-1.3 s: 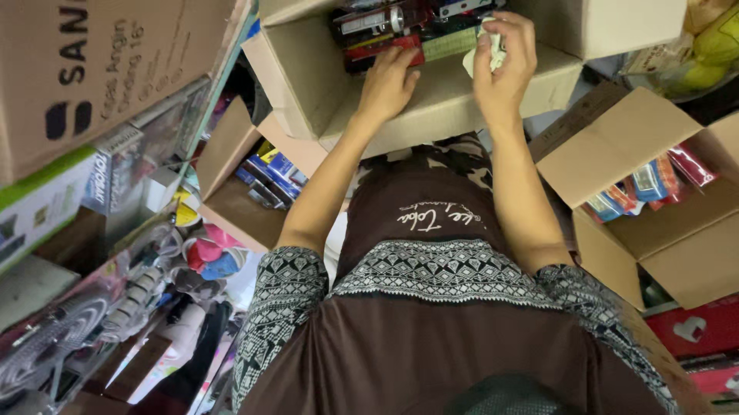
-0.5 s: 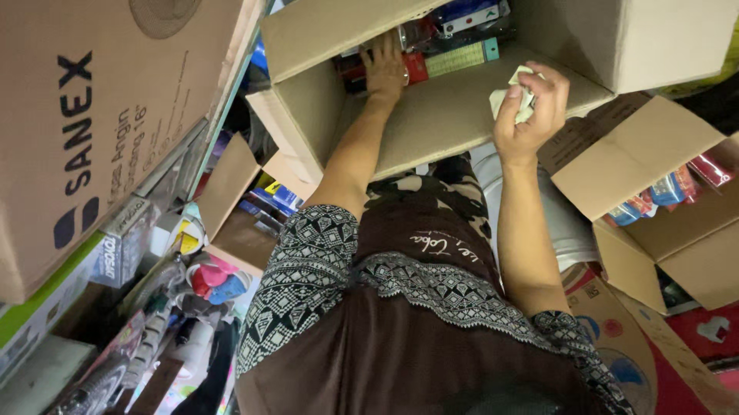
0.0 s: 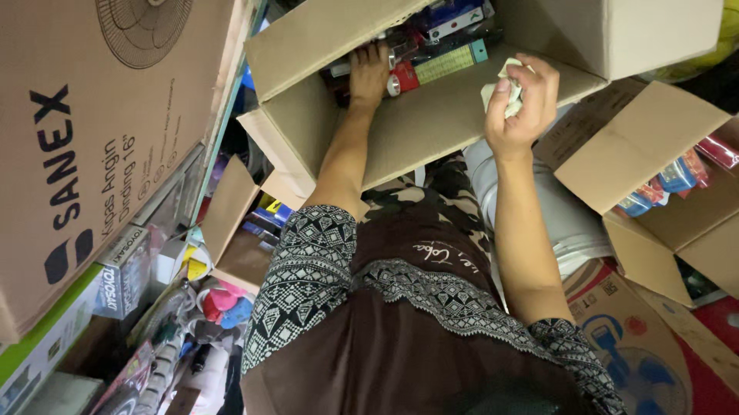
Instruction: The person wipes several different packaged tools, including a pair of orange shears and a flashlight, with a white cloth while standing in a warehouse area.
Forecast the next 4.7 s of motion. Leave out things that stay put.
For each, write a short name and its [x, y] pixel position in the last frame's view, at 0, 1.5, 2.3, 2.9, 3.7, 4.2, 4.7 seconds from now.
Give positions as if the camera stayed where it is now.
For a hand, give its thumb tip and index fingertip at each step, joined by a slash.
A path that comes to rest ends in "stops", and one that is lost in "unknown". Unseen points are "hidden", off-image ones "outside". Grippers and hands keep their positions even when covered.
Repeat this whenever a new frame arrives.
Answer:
white cloth: [503, 92] outside outside [542, 381] [469, 364] [534, 373] [537, 362]
flashlight in red blister pack: [367, 58] outside [505, 373] [500, 360] [487, 294] [513, 346] [508, 329]
left hand: [381, 55]/[379, 39] outside/[580, 406] [499, 364]/[554, 341] [481, 372]/[522, 319] [459, 307]/[481, 253] [472, 335]/[560, 325] [474, 330]/[545, 300]
right hand: [505, 78]/[513, 69] outside outside [561, 382]/[566, 376] [471, 363]/[469, 372] [548, 375]/[560, 364] [525, 367]/[540, 361]

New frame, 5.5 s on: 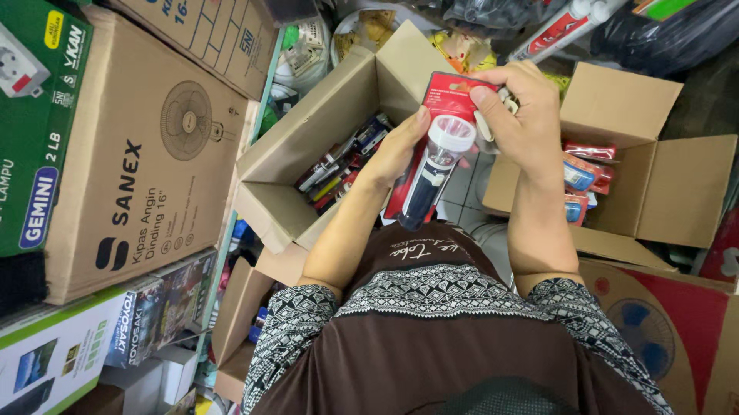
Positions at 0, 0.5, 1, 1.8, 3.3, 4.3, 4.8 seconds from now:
white cloth: [497, 113] [523, 143] [654, 82] outside outside outside outside
flashlight in red blister pack: [439, 156] [478, 96] outside hidden hidden outside outside
left hand: [423, 108]/[463, 116] [441, 62]/[488, 58] outside outside outside outside outside
right hand: [475, 93]/[480, 81] [506, 134]/[535, 69] [620, 79]/outside outside unknown

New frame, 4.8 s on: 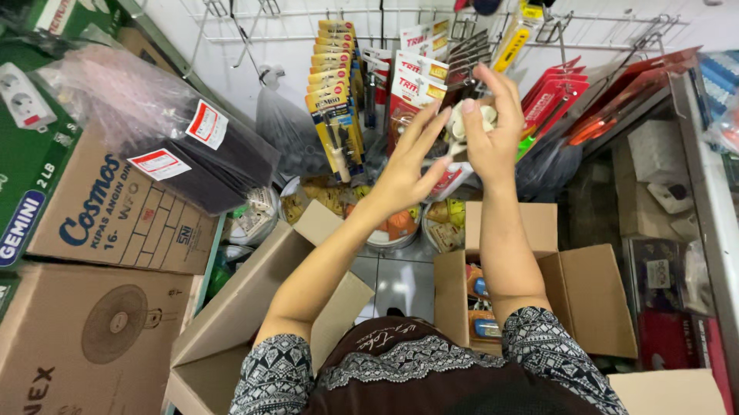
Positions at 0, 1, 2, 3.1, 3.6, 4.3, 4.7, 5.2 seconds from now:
white cloth: [468, 121] [293, 340] [305, 322] [310, 318] [302, 319] [306, 313] stops
flashlight in red blister pack: hidden [245, 353] [245, 353] [245, 353] [265, 340] [270, 344] [267, 341] [263, 336]
left hand: [447, 163]/[446, 113] [292, 351]/[279, 332] [310, 356]/[297, 330] [297, 334]/[295, 315] [301, 331]/[304, 322] [300, 331]/[301, 328] [299, 323]/[300, 321] [273, 327]/[276, 323]
right hand: [468, 106]/[481, 74] [292, 324]/[285, 317] [305, 316]/[306, 315] [310, 311]/[313, 308] [303, 312]/[311, 310] [306, 307]/[313, 306] [311, 307]/[320, 304] [305, 306]/[313, 304]

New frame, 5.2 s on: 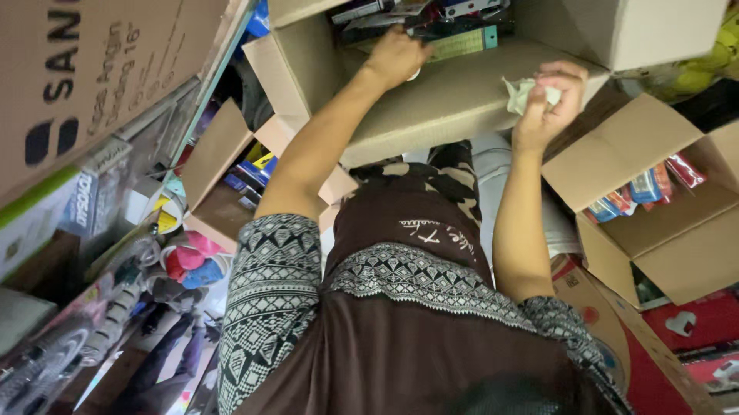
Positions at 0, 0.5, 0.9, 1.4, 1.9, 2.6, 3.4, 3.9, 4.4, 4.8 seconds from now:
white cloth: [528, 96] [479, 182] [483, 228] [675, 288] [597, 247] [703, 293] [601, 283] [666, 263] [692, 281] [676, 264]
flashlight in red blister pack: [406, 63] [435, 170] [460, 208] [479, 205] [497, 265] [518, 232] [494, 283] [522, 292] [525, 265] [531, 260]
left hand: [418, 56]/[422, 52] [406, 135]/[404, 123] [442, 184]/[449, 125] [440, 173]/[516, 154] [511, 235]/[554, 168] [517, 195]/[548, 167] [520, 206]/[559, 237] [552, 234]/[577, 255] [545, 212]/[567, 230] [546, 227]/[581, 192]
right hand: [537, 82]/[541, 83] [451, 187]/[508, 127] [453, 232]/[482, 171] [711, 307]/[725, 263] [568, 231]/[605, 231] [678, 275]/outside [582, 272]/[634, 266] [629, 256]/[680, 256] [682, 263]/[719, 262] [674, 253]/[713, 251]

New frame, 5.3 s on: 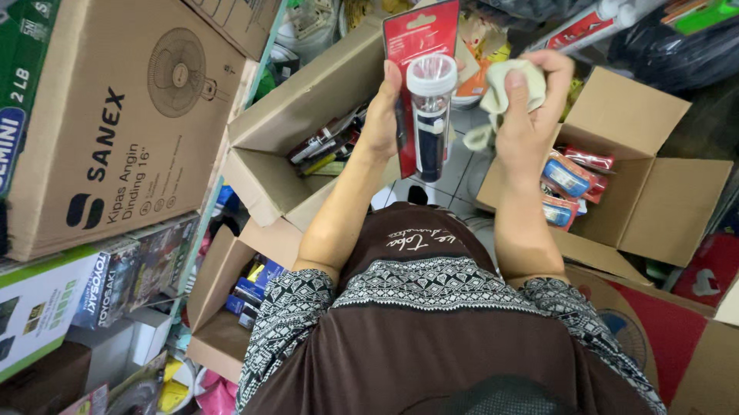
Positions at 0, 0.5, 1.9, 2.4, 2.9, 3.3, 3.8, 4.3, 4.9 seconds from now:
white cloth: [508, 95] [495, 107] [490, 133] [459, 144] [511, 122] [461, 66] [451, 163] [492, 185] [550, 96]
flashlight in red blister pack: [425, 98] [415, 76] [385, 75] [447, 75] [451, 98] [449, 107] [417, 56] [496, 59] outside
left hand: [389, 65]/[442, 60] [384, 42]/[431, 48] [330, 20]/[365, 36] [439, 54]/[423, 8] [443, 83]/[442, 38] [431, 70]/[432, 40] [394, 39]/[385, 5] [471, 11]/[534, 4] outside
right hand: [506, 77]/[516, 68] [472, 101]/[487, 91] [467, 132]/[481, 112] [441, 169]/[443, 108] [515, 109]/[518, 84] [463, 95]/[461, 53] [466, 173]/[452, 153] [513, 131]/[472, 122] [579, 69]/[577, 42]

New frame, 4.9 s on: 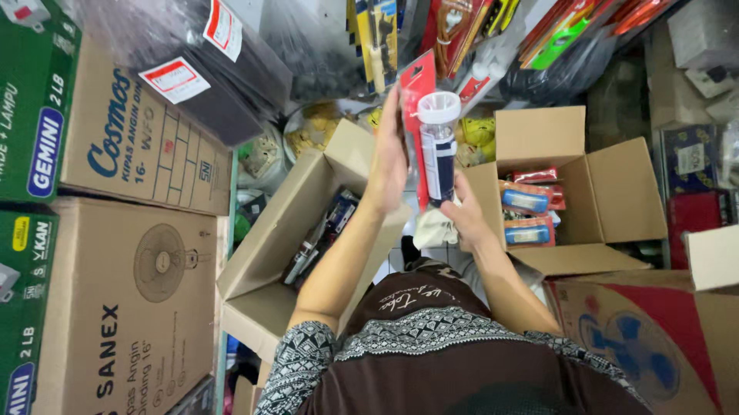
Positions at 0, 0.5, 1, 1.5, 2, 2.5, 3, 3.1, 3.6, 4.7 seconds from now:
white cloth: [435, 227] [474, 141] outside outside outside outside outside outside outside [382, 227]
flashlight in red blister pack: [430, 136] [491, 24] outside outside outside outside outside outside hidden hidden
left hand: [392, 145]/[398, 83] outside outside outside outside outside outside outside outside [374, 237]/[365, 219]
right hand: [442, 207]/[438, 177] [477, 125]/[504, 80] outside outside outside outside outside outside outside [388, 232]/[393, 198]

